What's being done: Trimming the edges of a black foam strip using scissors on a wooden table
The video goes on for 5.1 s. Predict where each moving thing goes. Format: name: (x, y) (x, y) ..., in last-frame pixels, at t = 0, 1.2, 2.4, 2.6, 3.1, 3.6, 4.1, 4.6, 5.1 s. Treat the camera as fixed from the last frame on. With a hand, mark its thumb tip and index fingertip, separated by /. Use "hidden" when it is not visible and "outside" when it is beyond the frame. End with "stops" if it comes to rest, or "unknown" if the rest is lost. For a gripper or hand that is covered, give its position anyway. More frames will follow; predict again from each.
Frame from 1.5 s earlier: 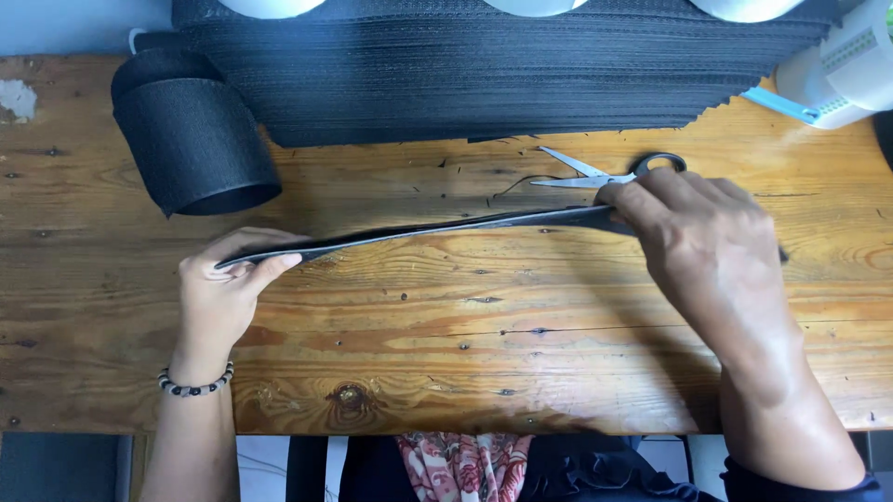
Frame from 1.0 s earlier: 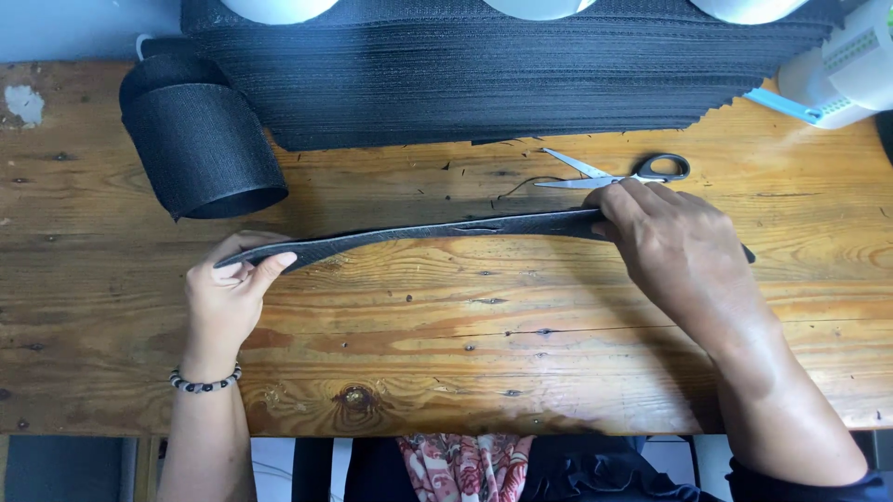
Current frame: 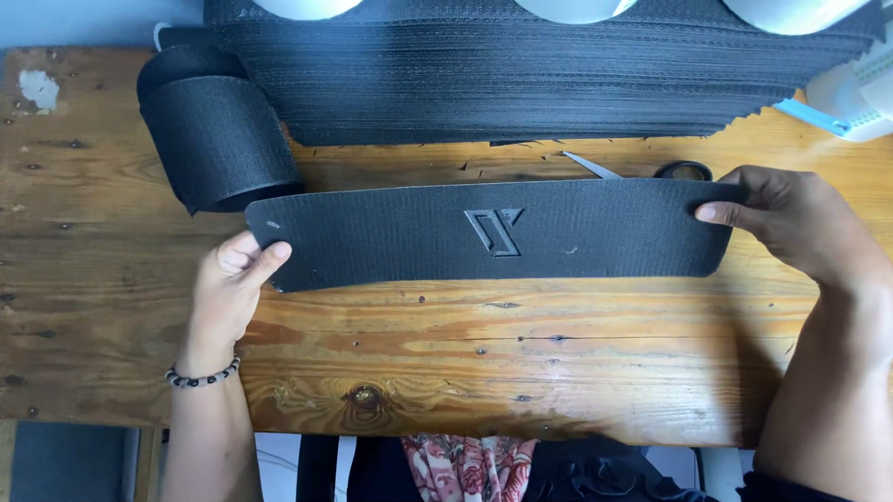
black foam strip with logo: (493, 231) (421, 254) (405, 250) (406, 254) (401, 260) (393, 262) (361, 283) (354, 276) (353, 275)
left hand: (287, 248)/(295, 233) (215, 254)/(213, 247) (198, 257)/(191, 244) (201, 264)/(195, 252) (201, 275)/(193, 269) (279, 232)/(267, 199) (565, 214)/(548, 202) (548, 211)/(523, 213) (551, 204)/(528, 215)
right hand: (701, 211)/(707, 215) (624, 237)/(668, 236) (613, 226)/(609, 188) (611, 227)/(611, 179) (601, 229)/(603, 180) (591, 233)/(594, 182) (564, 244)/(570, 175) (555, 249)/(557, 213) (570, 252)/(572, 265)

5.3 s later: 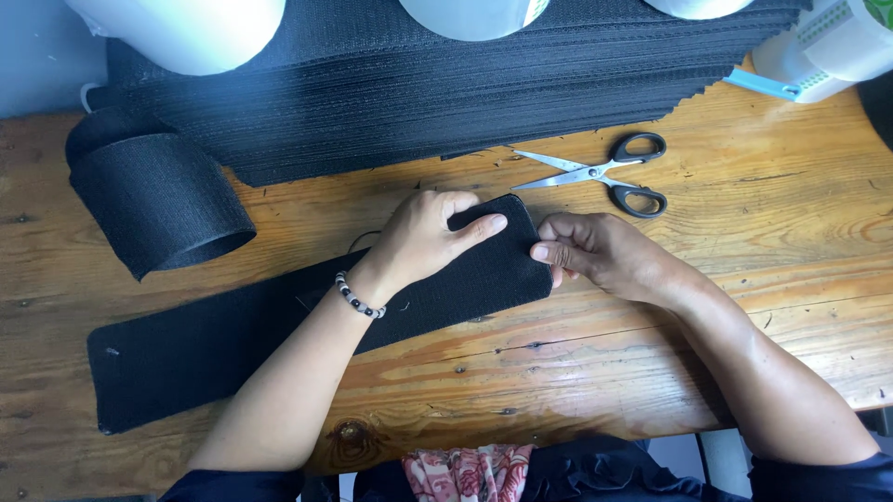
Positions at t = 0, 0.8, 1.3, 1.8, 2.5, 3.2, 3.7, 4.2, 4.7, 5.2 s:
black foam strip with logo: (313, 314) (320, 313) (322, 314) (397, 299) (453, 276) (521, 263) (531, 249) stops
left hand: (506, 212)/(472, 238) (504, 225)/(460, 247) (509, 230)/(472, 246) (472, 306)/(464, 223) (434, 339)/(429, 259) (502, 320)/(495, 232) (385, 283)/(404, 253) (337, 283)/(328, 233) (313, 262)/(314, 240) (320, 274)/(318, 281)
right hand: (535, 255)/(541, 268) (525, 260)/(538, 273) (538, 245)/(542, 257) (593, 236)/(616, 254) (651, 222)/(681, 200) (514, 297)/(500, 224) (525, 287)/(505, 227) (529, 279)/(504, 219) stops

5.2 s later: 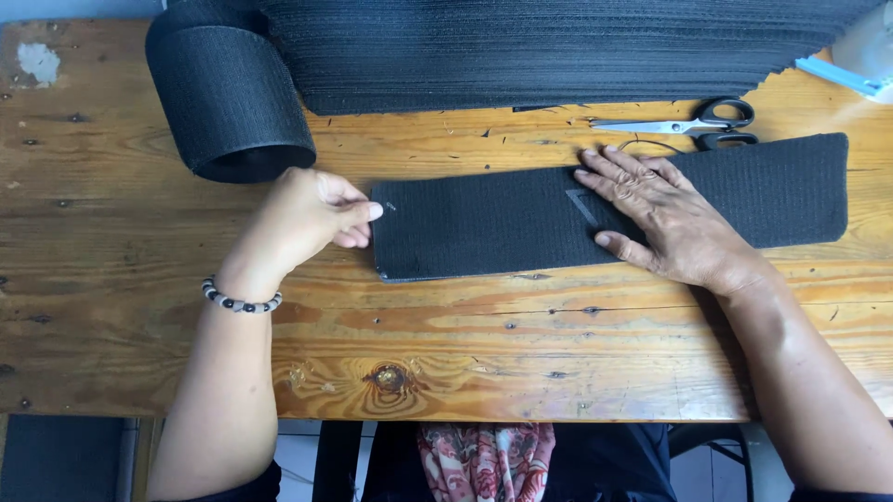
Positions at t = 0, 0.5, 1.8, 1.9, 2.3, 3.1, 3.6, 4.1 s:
black foam strip with logo: (600, 215) (604, 211) (601, 212) (601, 213) (599, 212) (600, 212) (599, 215) (571, 234)
left hand: (380, 209)/(375, 216) (382, 200)/(374, 199) (380, 198)/(377, 208) (379, 198)/(377, 208) (379, 205)/(378, 202) (383, 237)/(389, 227) (380, 259)/(366, 220) (338, 274)/(353, 233)
right hand: (601, 240)/(579, 172) (594, 244)/(581, 171) (590, 243)/(575, 174) (590, 243)/(576, 174) (590, 245)/(576, 173) (590, 243)/(576, 172) (588, 247)/(575, 174) (547, 267)/(539, 193)

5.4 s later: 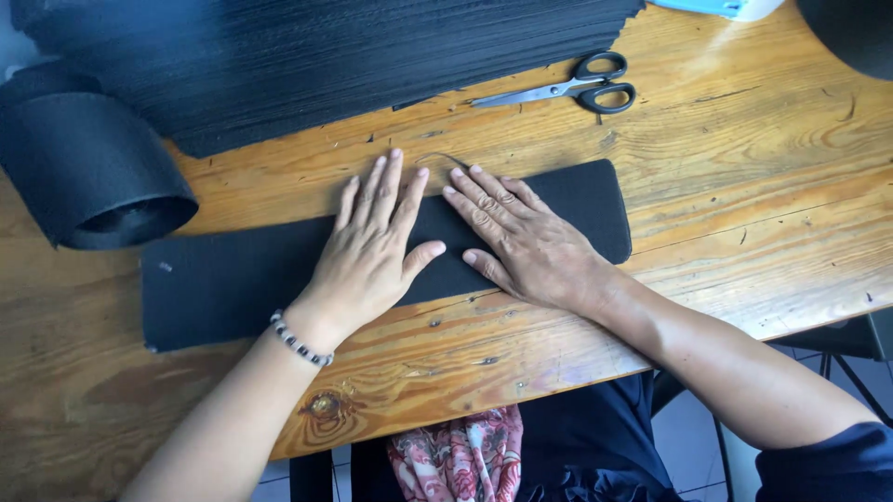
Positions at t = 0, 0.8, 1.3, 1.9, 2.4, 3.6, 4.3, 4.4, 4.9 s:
thin curved black offcut: (442, 155) (442, 155) (442, 155) hidden hidden (556, 158) (593, 142) (598, 140) (621, 131)
left hand: (439, 245)/(420, 169) (451, 241)/(419, 163) (482, 242)/(435, 162) (482, 242)/(435, 162) (472, 242)/(460, 171) (468, 243)/(467, 178) (574, 249)/(548, 160) (573, 258)/(548, 167) (582, 249)/(547, 163)
right hand: (464, 257)/(447, 191) (520, 227)/(513, 159) (489, 190)/(488, 150) (532, 99)/(538, 89) (607, 119)/(613, 114) (574, 222)/(559, 184) (560, 227)/(567, 175) (561, 221)/(570, 178) (640, 152)/(624, 152)

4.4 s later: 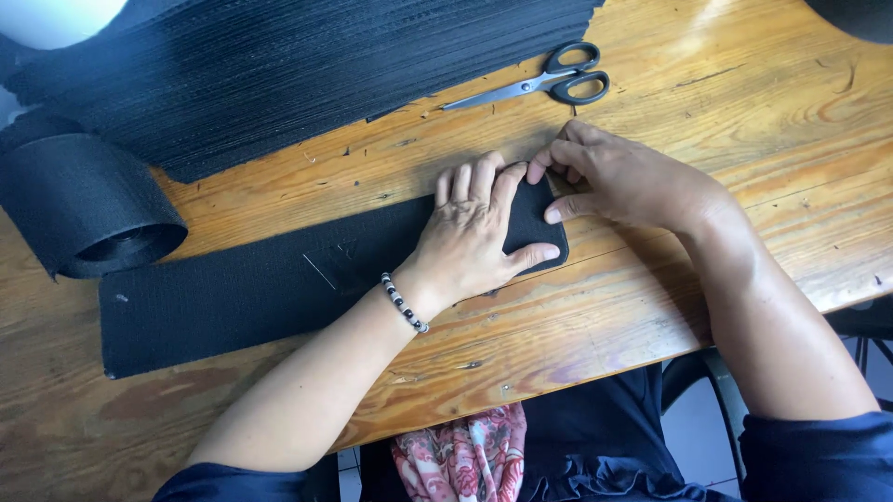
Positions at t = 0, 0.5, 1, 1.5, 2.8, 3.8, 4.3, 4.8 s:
black foam strip with logo: (340, 271) (340, 271) (340, 271) (340, 271) (305, 277) (292, 275) stops
black-handled scissors: (533, 84) (533, 84) (536, 86) (546, 92) (596, 102) (579, 123) (575, 114) (575, 114)
thin curved black offcut: (549, 148) (577, 134) (663, 111) stops
left hand: (553, 260)/(522, 171) (560, 252)/(519, 167) (561, 251)/(521, 166) (560, 250)/(519, 167) (530, 212)/(479, 141) (501, 182)/(443, 118) (495, 184)/(443, 118) (492, 177)/(444, 116)
right hand: (538, 224)/(548, 180) (618, 148)/(602, 149) (581, 97)/(570, 63) (574, 144)/(583, 137) (632, 140)/(641, 128) (607, 158)/(632, 133) (513, 147)/(517, 147) (491, 158)/(510, 138)

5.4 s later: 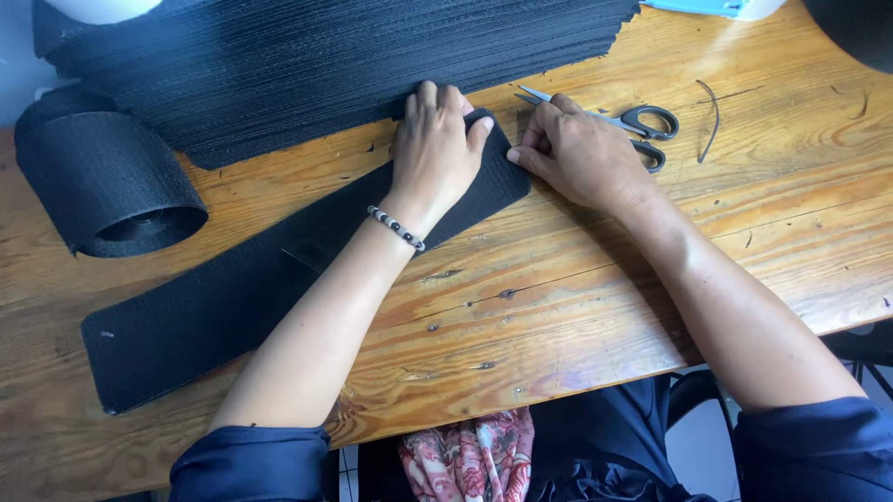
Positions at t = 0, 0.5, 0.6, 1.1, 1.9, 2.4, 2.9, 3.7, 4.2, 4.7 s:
black foam strip with logo: (311, 259) (308, 258) (309, 258) (309, 252) (311, 249) (295, 285) (284, 293) stops
left hand: (486, 122)/(465, 116) (489, 108)/(470, 121) (488, 108)/(468, 121) (493, 107)/(471, 123) (494, 110)/(461, 138) (470, 143)/(450, 166) (451, 152)/(436, 169) (451, 149)/(436, 165) (438, 140)/(425, 164) (426, 137)/(422, 151)
right hand: (512, 155)/(534, 145) (511, 155)/(530, 143) (512, 155)/(526, 141) (506, 163)/(526, 179) (517, 184)/(531, 197) (504, 212)/(497, 216) (493, 220)/(484, 221) (496, 224)/(489, 226) (498, 223)/(489, 223) (640, 147)/(633, 135)

